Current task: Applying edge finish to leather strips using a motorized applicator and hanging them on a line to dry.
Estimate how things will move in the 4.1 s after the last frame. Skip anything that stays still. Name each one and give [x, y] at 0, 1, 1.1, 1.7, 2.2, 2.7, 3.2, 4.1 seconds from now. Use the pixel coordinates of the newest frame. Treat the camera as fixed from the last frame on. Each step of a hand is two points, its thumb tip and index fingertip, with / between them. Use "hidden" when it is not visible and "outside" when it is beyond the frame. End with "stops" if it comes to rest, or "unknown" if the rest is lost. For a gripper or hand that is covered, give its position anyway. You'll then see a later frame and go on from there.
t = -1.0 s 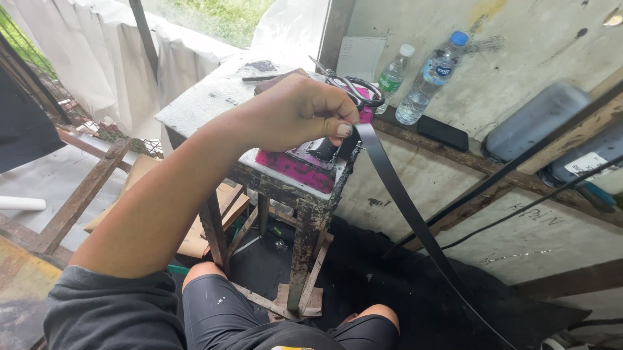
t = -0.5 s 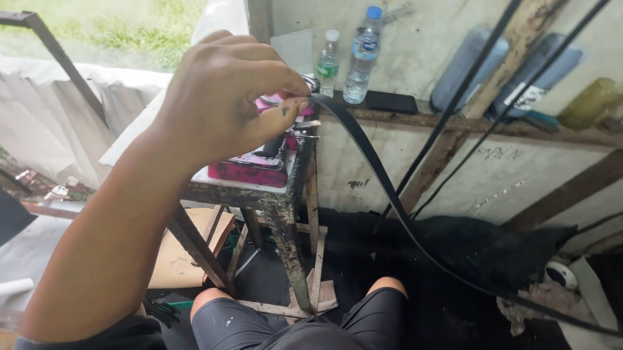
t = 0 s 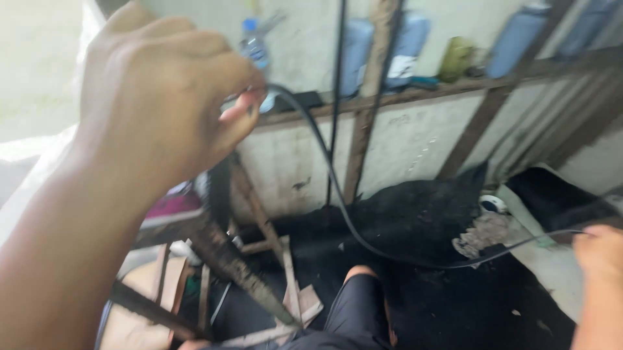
black leather strip: [365, 245] [606, 117] outside outside outside outside outside hidden
left hand: [246, 88]/[253, 96] outside outside outside outside unknown
right hand: [577, 238]/[579, 235] outside outside outside outside outside unknown

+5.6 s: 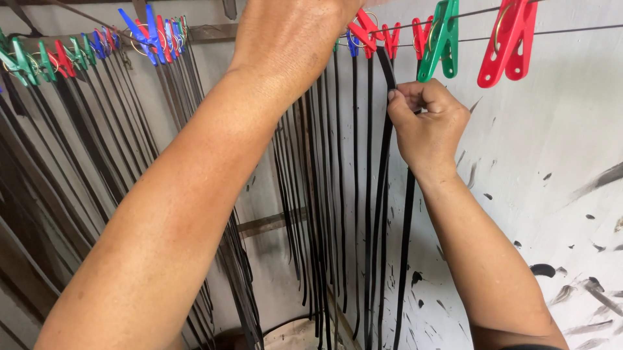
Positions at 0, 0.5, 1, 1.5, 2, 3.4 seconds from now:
black leather strip: [378, 209] [376, 205] [359, 194] [336, 192] [321, 192] hidden
red clothespin: hidden hidden [365, 24] [329, 29] [329, 29] hidden
right hand: [397, 94]/[397, 96] [392, 88]/[392, 91] [381, 89]/[382, 71] [347, 91]/[345, 75] [333, 90]/[328, 74] outside

